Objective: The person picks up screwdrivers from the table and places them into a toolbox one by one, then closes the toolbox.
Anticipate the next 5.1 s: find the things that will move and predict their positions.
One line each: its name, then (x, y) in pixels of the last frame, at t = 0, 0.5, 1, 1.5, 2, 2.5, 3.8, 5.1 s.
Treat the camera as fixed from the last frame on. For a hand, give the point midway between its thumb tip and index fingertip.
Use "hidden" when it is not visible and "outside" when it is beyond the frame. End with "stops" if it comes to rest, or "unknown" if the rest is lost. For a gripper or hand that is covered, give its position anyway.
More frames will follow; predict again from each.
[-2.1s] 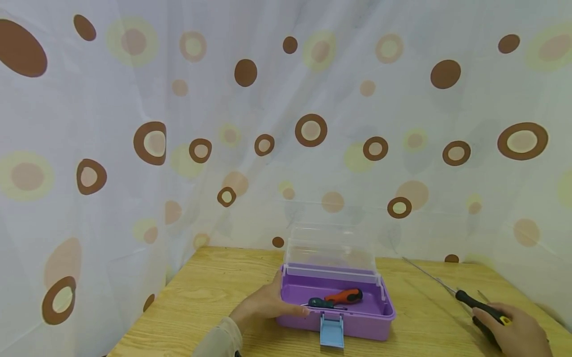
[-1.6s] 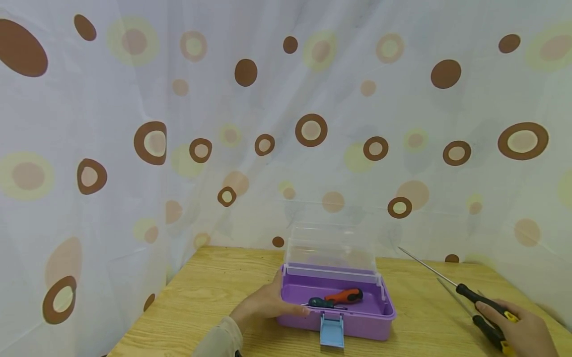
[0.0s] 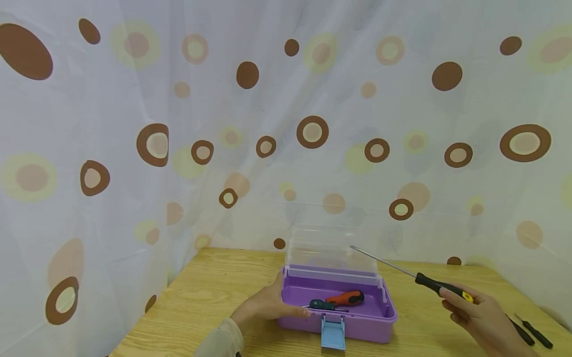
large black and yellow screwdriver: (428, 283) (397, 287) (383, 289) (370, 294) (361, 299) hidden hidden hidden
right hand: (443, 284) (408, 282) (395, 285) (383, 287) (373, 291) (373, 285) (391, 270) (434, 279)

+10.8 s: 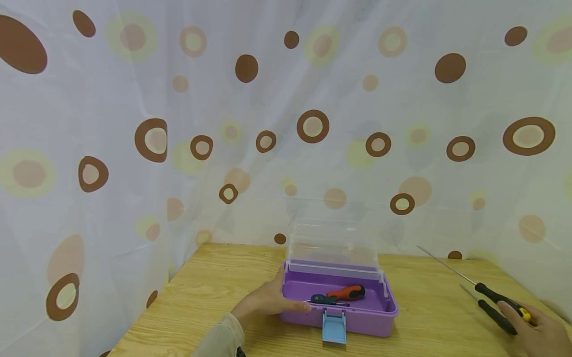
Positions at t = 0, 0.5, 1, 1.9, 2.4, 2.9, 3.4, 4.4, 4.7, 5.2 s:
long black and yellow screwdriver: (488, 293) (475, 288) (469, 287) (440, 282) (420, 281) (407, 279) (392, 281) (367, 299) (368, 309) (368, 309)
right hand: (506, 300) (491, 295) (487, 287) (456, 281) (434, 282) (424, 280) (407, 277) (383, 289) (376, 288) (382, 278)

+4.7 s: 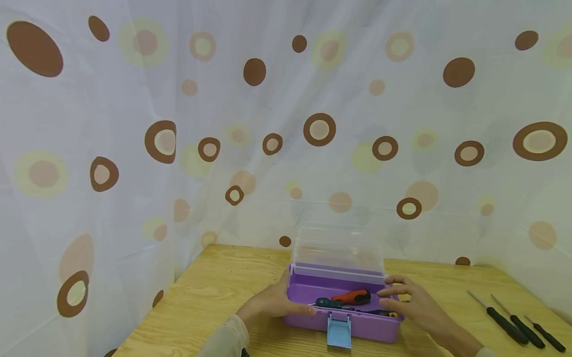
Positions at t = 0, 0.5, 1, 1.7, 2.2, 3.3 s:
right hand: (382, 293) (388, 283) (394, 276) (410, 263) (422, 262) (462, 272)

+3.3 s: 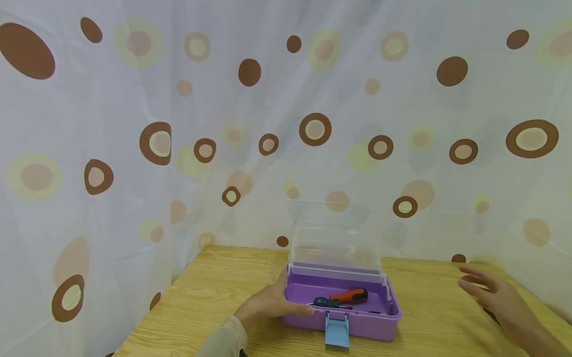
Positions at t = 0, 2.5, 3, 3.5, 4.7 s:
small black screwdriver: (496, 316) (496, 316) (492, 308) (488, 303) (464, 285)

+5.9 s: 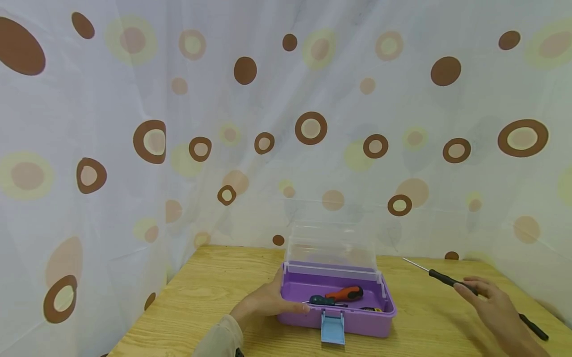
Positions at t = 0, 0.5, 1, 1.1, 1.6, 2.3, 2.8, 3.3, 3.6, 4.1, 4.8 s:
small black screwdriver: (442, 278) (435, 275) (426, 272) (424, 271) (418, 268) (400, 262) (394, 259) (388, 259) (385, 258) (377, 258) (359, 261)
right hand: (456, 278) (452, 272) (442, 270) (441, 269) (433, 266) (416, 262) (409, 261) (402, 260) (399, 260) (391, 258) (374, 257)

